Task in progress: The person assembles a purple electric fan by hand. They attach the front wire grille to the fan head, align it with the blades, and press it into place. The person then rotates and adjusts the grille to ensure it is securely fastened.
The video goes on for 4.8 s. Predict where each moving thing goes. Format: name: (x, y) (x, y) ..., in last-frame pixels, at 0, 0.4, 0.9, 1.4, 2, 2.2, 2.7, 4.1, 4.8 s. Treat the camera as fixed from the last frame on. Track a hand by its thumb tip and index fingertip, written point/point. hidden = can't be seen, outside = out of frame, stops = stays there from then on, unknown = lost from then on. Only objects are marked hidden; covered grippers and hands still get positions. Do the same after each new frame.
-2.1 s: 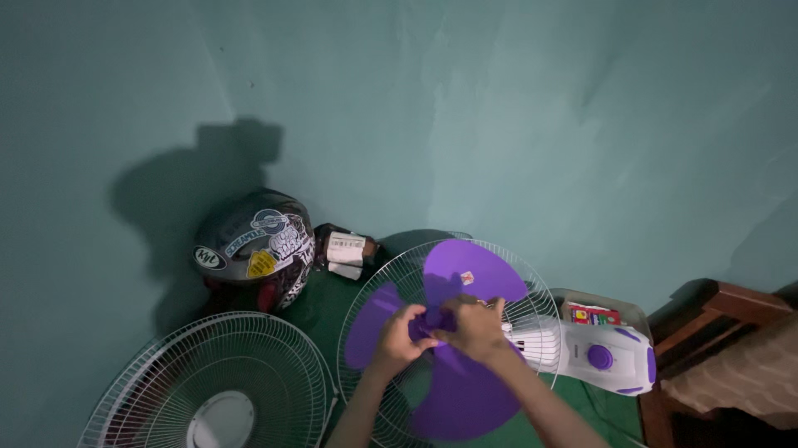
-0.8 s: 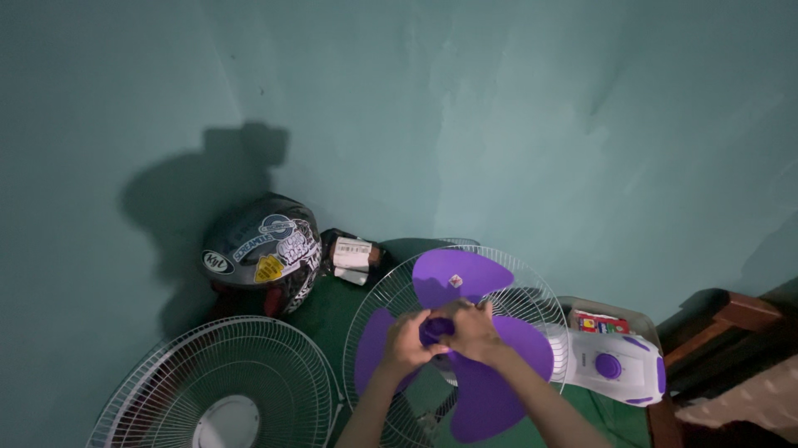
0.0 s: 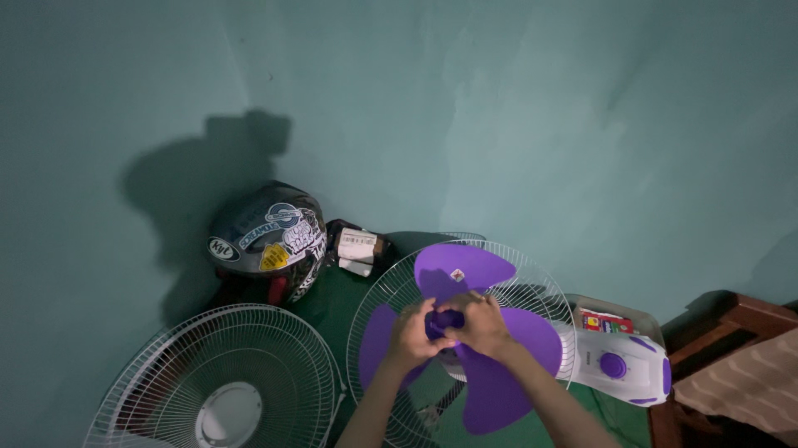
purple blade lock cap: (445, 320) (447, 321) (447, 321) (449, 322) (447, 321) (447, 322) (446, 323) (445, 335) (429, 328)
left hand: (462, 344)/(437, 304) (456, 349)/(441, 311) (455, 345)/(435, 322) (455, 347)/(440, 315) (455, 345)/(433, 315) (458, 344)/(435, 321) (451, 346)/(431, 319) (456, 357)/(440, 326) outside
right hand: (449, 338)/(442, 310) (461, 334)/(454, 297) (460, 339)/(457, 310) (460, 340)/(456, 311) (444, 338)/(449, 314) (451, 341)/(447, 319) (449, 342)/(452, 311) (453, 343)/(443, 322) outside/(299, 411)

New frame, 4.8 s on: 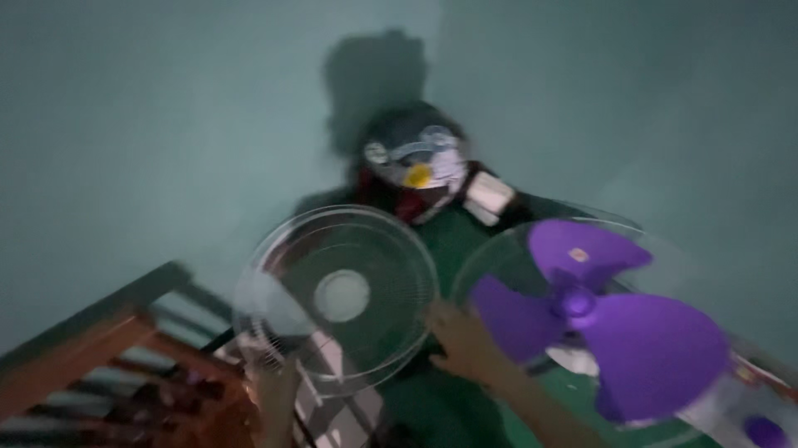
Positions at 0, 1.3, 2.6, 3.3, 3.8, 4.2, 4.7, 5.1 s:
white wire front grille: (340, 296) (357, 230) (563, 295) (575, 313) (580, 314) stops
left hand: (292, 354)/(274, 360) (227, 292)/(232, 287) (478, 256)/(469, 266) (503, 275)/(485, 279) (511, 274)/(495, 274) (512, 276)/(482, 275) (514, 273)/(482, 268) (518, 274)/(485, 266)
right hand: (430, 360)/(419, 314) (414, 253)/(414, 243) (720, 347)/(723, 348) (729, 372)/(763, 367) (713, 360)/(764, 355) (713, 358)/(759, 363) (724, 349)/(762, 357) (740, 348)/(773, 357)

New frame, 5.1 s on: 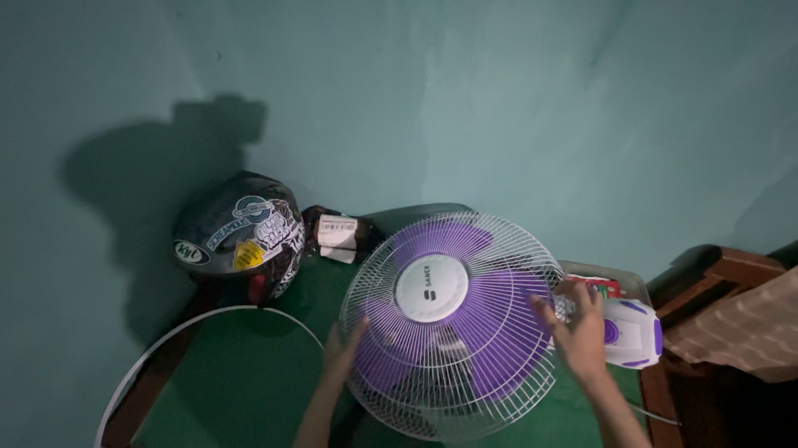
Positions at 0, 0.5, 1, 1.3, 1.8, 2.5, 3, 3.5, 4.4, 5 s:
white wire front grille: (445, 316) (449, 320) (460, 318) (460, 294) stops
white plastic grille rim ring: (216, 402) (216, 402) (216, 402) (216, 402) (215, 423) (235, 413) (248, 418) (369, 332) (477, 302) (480, 301)
left hand: (364, 322)/(338, 324) (351, 321)/(341, 323) (305, 407)/(287, 412) (273, 440)/(258, 446) outside outside outside (232, 408)/(242, 404) (358, 306)/(364, 313) (364, 271)/(369, 277)
right hand: (533, 301)/(556, 292) (538, 314)/(567, 296) (533, 315)/(565, 291) (416, 357)/(421, 322) (267, 401)/(262, 372) (282, 351)/(288, 335) (290, 334)/(291, 325) (451, 257)/(447, 245) (572, 239)/(570, 237) (574, 244)/(568, 230)

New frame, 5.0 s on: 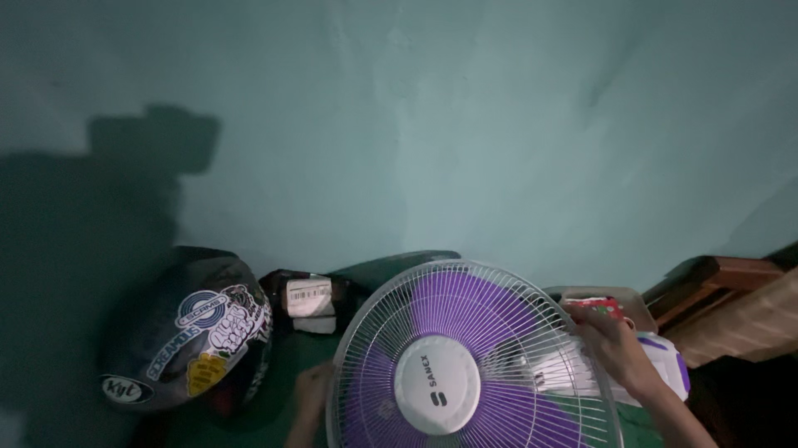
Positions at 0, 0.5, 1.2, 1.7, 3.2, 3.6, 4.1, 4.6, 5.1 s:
purple and white electric fan: (489, 376) (489, 376) (489, 376) (489, 376) (474, 421) (467, 399) (470, 401) (459, 386) (461, 380)
white wire front grille: (453, 378) (448, 389) (446, 417) (447, 413) outside (435, 407) (435, 410) (419, 395) (424, 390)
white plastic grille rim ring: (473, 386) (465, 393) (459, 419) (461, 419) (455, 442) (443, 420) (447, 424) (432, 414) (434, 407)
left hand: (329, 365)/(336, 369) (319, 384)/(329, 387) (305, 421)/(317, 427) (309, 427)/(315, 418) outside (312, 435)/(305, 436) (307, 447)/outside (285, 444)/(292, 436) outside/(299, 447)
right hand: (579, 325)/(567, 303) (580, 342)/(571, 320) (594, 373)/(586, 357) (584, 357)/(579, 342) (617, 430)/(610, 408) (578, 371)/(568, 362) (564, 358)/(567, 340) (584, 407)/(576, 377) (582, 411)/(575, 376)

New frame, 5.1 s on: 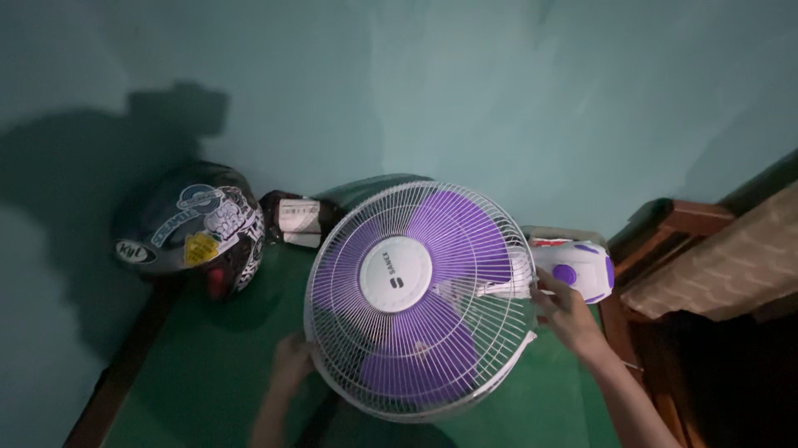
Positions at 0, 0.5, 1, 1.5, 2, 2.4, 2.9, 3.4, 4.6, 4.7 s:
purple and white electric fan: (446, 295) (447, 292) (449, 293) (455, 291) (449, 295) (449, 290) (447, 290) (447, 297) (423, 287) (423, 285)
white wire front grille: (413, 294) (412, 289) (415, 290) (419, 289) (414, 291) (413, 282) (411, 280) (411, 284) (403, 272) (403, 269)
white plastic grille rim ring: (420, 302) (422, 298) (425, 298) (431, 297) (424, 299) (425, 290) (423, 286) (422, 292) (412, 282) (410, 282)
left hand: (312, 343)/(308, 334) (318, 353)/(316, 351) (329, 357)/(326, 352) (349, 377)/(357, 381) (351, 380)/(356, 373) (353, 384)/(365, 383) (370, 387)/(377, 380) (366, 387)/(379, 379) (377, 379)/(381, 387) (376, 378)/(380, 389)
right hand: (535, 291)/(534, 270) (540, 302)/(541, 281) (539, 305)/(547, 281) (529, 338)/(544, 295) (523, 348)/(531, 296) (525, 340)/(528, 288) (522, 343)/(529, 276) (478, 382)/(517, 315) (458, 376)/(456, 351) (458, 373)/(458, 351)

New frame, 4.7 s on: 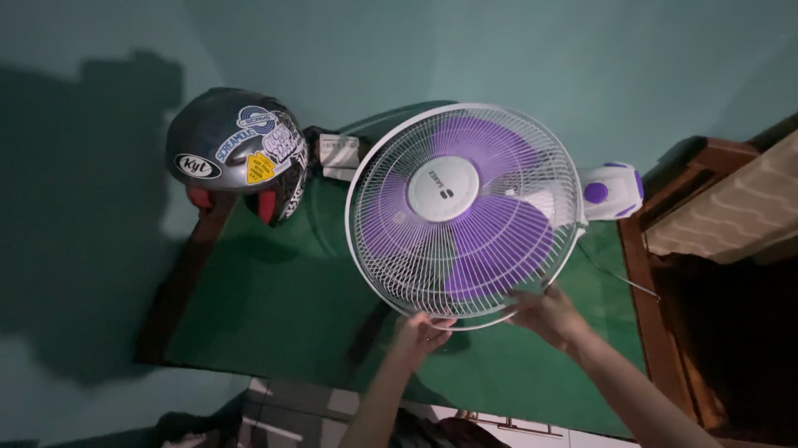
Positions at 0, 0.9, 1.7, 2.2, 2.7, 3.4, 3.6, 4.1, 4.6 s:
purple and white electric fan: (483, 214) (505, 204) (505, 204) (505, 204) (505, 204) (498, 220) (497, 222) stops
white wire front grille: (456, 204) (439, 200) (442, 215) (429, 208) (457, 210) (467, 223) (468, 226) (473, 237) (478, 240)
white plastic grille rim ring: (464, 217) (466, 213) (457, 226) (434, 214) (467, 220) (471, 230) (472, 229) (476, 233) (480, 234)
left hand: (426, 310)/(430, 320) (376, 275)/(382, 274) (350, 261)/(364, 266) (349, 261)/(359, 259) (358, 260)/(361, 259) (356, 261)/(365, 261) (357, 263)/(367, 262) (359, 261)/(367, 260) (361, 251)/(365, 250)
right hand: (517, 297)/(514, 280) (547, 267)/(573, 238) (562, 192)/(567, 180) (505, 160)/(528, 153) (555, 197)/(583, 181) (574, 231)/(597, 204) (575, 238)/(593, 215) (573, 268)/(594, 238) (573, 279)/(592, 261)

